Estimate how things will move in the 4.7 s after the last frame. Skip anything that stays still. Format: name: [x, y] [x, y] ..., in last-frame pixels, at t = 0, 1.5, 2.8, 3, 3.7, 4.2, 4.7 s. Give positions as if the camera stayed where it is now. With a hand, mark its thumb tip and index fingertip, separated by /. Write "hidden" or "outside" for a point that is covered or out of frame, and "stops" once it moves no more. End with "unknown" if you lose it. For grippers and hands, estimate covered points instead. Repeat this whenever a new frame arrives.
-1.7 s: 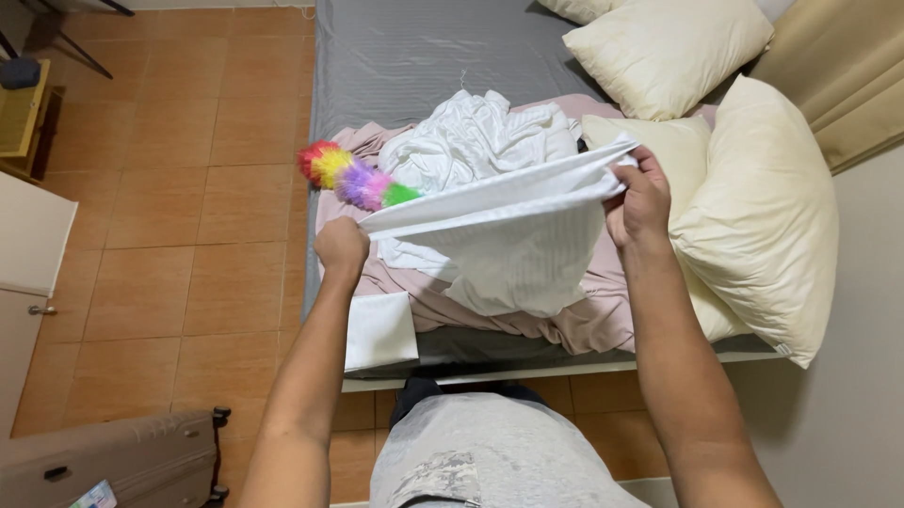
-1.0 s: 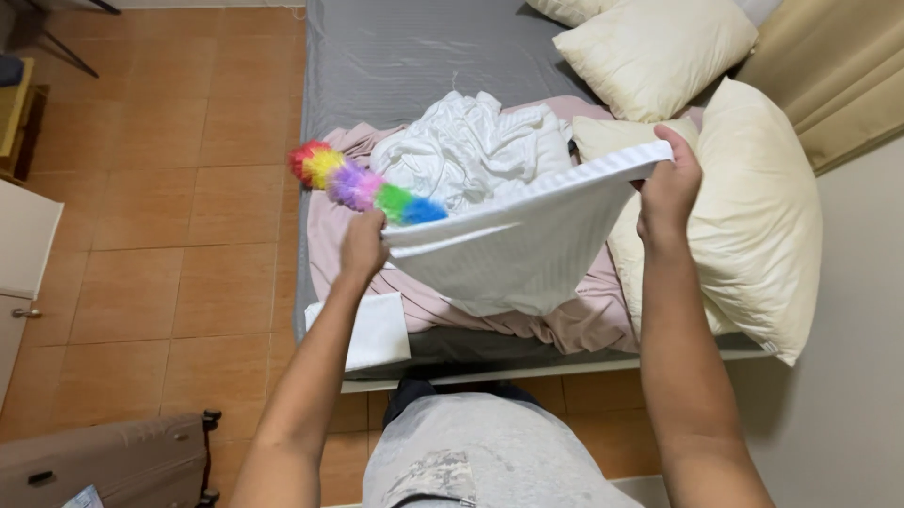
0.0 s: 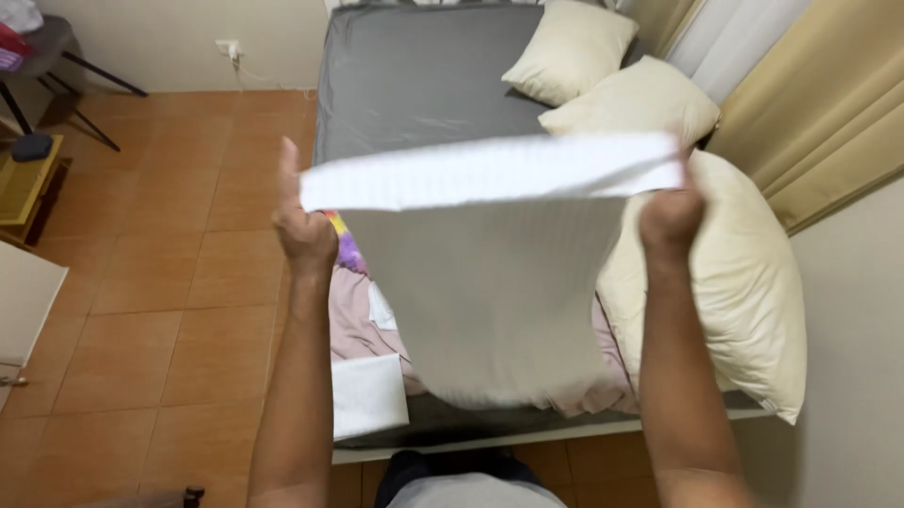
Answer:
white striped pillowcase: [492, 275] [468, 286] [447, 292] [418, 302] [413, 315] [473, 315] [489, 328]
left hand: [347, 257]/[346, 261] [370, 389]/[380, 366] [408, 298]/[412, 294] [328, 276]/[334, 280] [161, 250]/[172, 251] [285, 255]/[266, 236] [512, 282]/[512, 283]
right hand: [673, 181]/[666, 158] [577, 370]/[562, 358] [469, 331]/[477, 323] [502, 315]/[501, 309] [615, 282]/[625, 273] [628, 244]/[625, 240] [550, 264]/[546, 259]

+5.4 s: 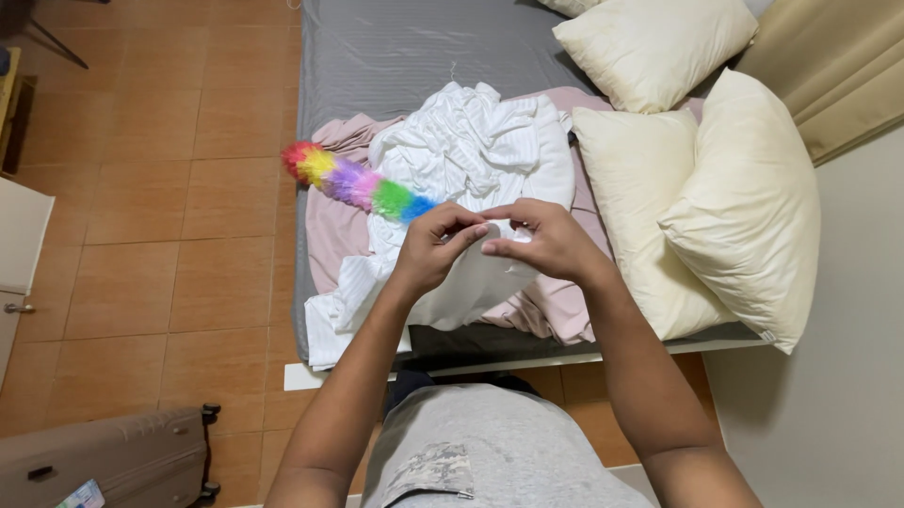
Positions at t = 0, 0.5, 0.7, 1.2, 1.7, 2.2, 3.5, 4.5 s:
white striped pillowcase: [469, 282] [466, 281] [475, 266] [498, 266] [527, 255] [556, 242] [535, 239] [492, 265]
left hand: [483, 233]/[483, 229] [457, 220]/[456, 213] [449, 219]/[447, 216] [467, 251]/[465, 244] [443, 262]/[440, 256] [405, 253]/[403, 250] [268, 217]/[267, 215] [236, 171]/[232, 168]
right hand: [485, 248]/[482, 221] [494, 264]/[504, 216] [530, 233]/[539, 214] [541, 211]/[547, 204] [620, 168]/[636, 168] [724, 122]/[750, 128] [842, 166]/[835, 170] [732, 180]/[737, 186]

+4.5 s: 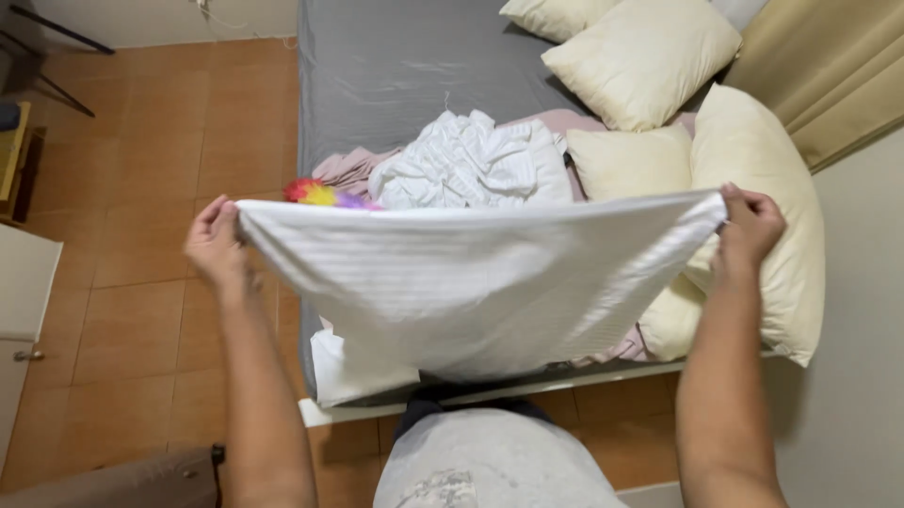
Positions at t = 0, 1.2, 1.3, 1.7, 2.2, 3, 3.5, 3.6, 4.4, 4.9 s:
white striped pillowcase: [487, 282] [469, 315] [470, 314] [471, 318] [466, 320] [455, 315] [452, 316] [453, 316] [435, 308] [384, 305]
left hand: [230, 202]/[226, 199] [457, 267]/[451, 250] [458, 268]/[451, 251] [460, 270]/[449, 254] [450, 270]/[443, 259] [434, 273]/[432, 268] [433, 275]/[429, 269] [434, 276]/[431, 270] [416, 293]/[413, 279] [283, 319]/[274, 314]
right hand: [727, 186]/[733, 192] [475, 258]/[470, 262] [475, 259]/[469, 262] [483, 258]/[464, 262] [478, 266]/[457, 266] [452, 279]/[446, 275] [449, 285]/[450, 275] [450, 285]/[451, 277] [452, 266]/[438, 254] [456, 220]/[467, 220]

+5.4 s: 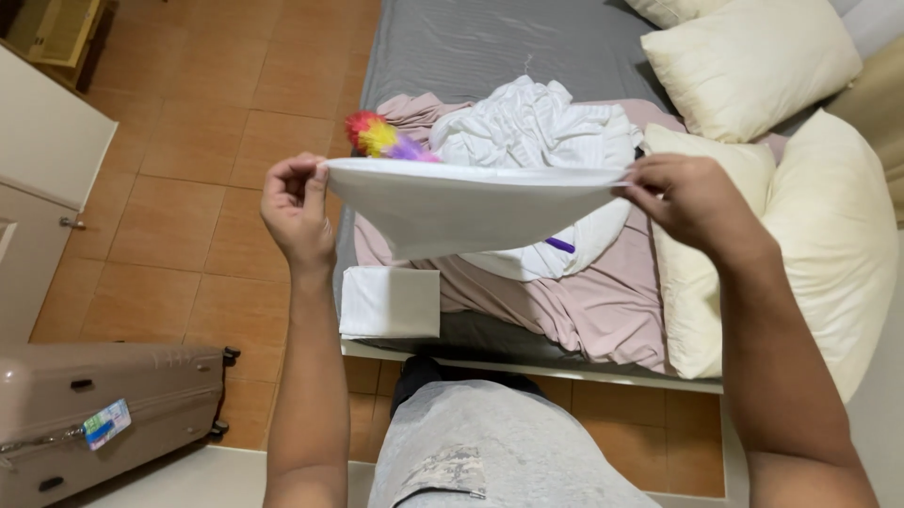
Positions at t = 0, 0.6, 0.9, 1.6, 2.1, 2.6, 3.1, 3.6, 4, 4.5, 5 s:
white striped pillowcase: [466, 209] [515, 253] [523, 294] [484, 245] [483, 255] [481, 259] [479, 264] [473, 249] [450, 251] [451, 244] [452, 237]
left hand: [320, 168]/[309, 164] [350, 162]/[352, 143] [371, 212]/[374, 196] [432, 174]/[433, 170] [434, 196]/[425, 190] [412, 330]/[394, 330] [410, 324]/[405, 321] [403, 312]/[403, 315] [396, 316]/[396, 321] [390, 307]/[387, 323] [396, 308]/[374, 300]
right hand: [620, 196]/[627, 189] [710, 238]/[709, 239] [695, 297]/[689, 300] [570, 204]/[573, 203] [551, 239]/[567, 225] [505, 358]/[516, 362] [500, 369]/[501, 374] [480, 312]/[486, 319] [436, 185]/[441, 174] [434, 172]/[441, 173] [415, 199]/[414, 182]

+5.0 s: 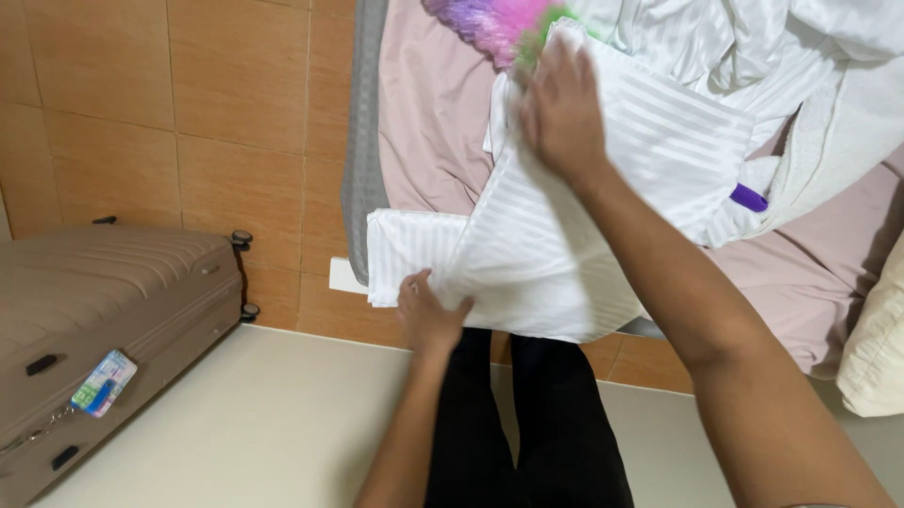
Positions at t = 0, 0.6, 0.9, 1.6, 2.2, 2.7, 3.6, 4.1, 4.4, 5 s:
white striped pillowcase: [586, 205] [608, 181] [608, 181] [629, 207] [683, 210] [683, 210] [677, 201] [663, 206] [657, 198] [640, 255]
left hand: [472, 291]/[438, 273] [485, 302]/[452, 287] [482, 296]/[450, 284] [555, 58]/[545, 72] [616, 74]/[611, 35] [757, 183]/[775, 146] [685, 103]/[691, 60] [619, 102]/[608, 72] [587, 46]/[579, 35] [493, 217]/[496, 217]
right hand: [518, 109]/[520, 71] [542, 82]/[538, 46] unknown

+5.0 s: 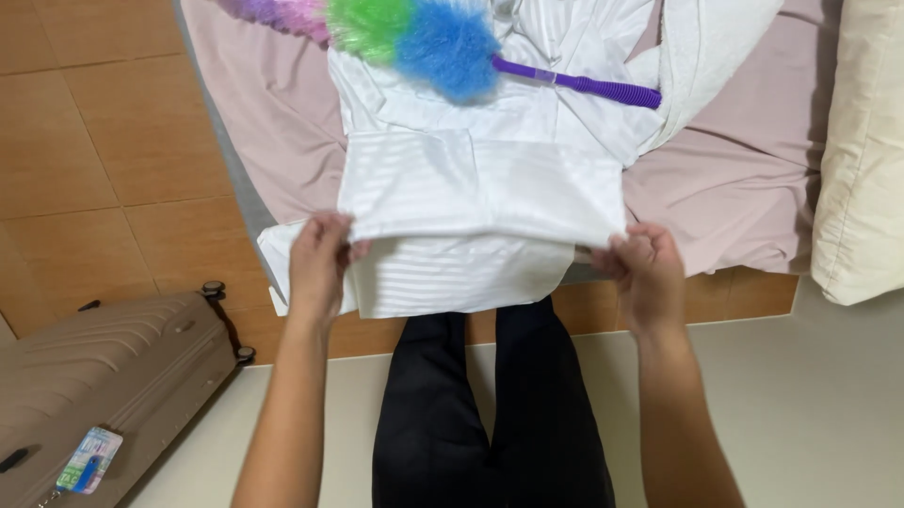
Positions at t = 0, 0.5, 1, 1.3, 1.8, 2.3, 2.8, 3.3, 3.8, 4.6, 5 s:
white striped pillowcase: [477, 219] [466, 246] [467, 257] [465, 261] [474, 267] [474, 267] [473, 258] [474, 259] [466, 252] [410, 256] [379, 197]
left hand: [337, 219]/[345, 218] [368, 309]/[366, 295] [368, 316]/[365, 310] [366, 318]/[358, 313] [472, 234]/[464, 198] [468, 251]/[458, 216] [393, 223]/[368, 222] [482, 276]/[474, 244] [437, 314]/[448, 299] [357, 283]/[356, 264] [351, 270]/[360, 256]
right hand: [623, 235]/[629, 229] [553, 323]/[555, 320] [543, 324]/[545, 323] [539, 328]/[543, 324] [523, 240]/[537, 204] [512, 254]/[518, 221] [469, 231]/[479, 229] [456, 219]/[461, 187] [458, 214]/[477, 195] [452, 167]/[447, 170] [502, 198]/[493, 185]

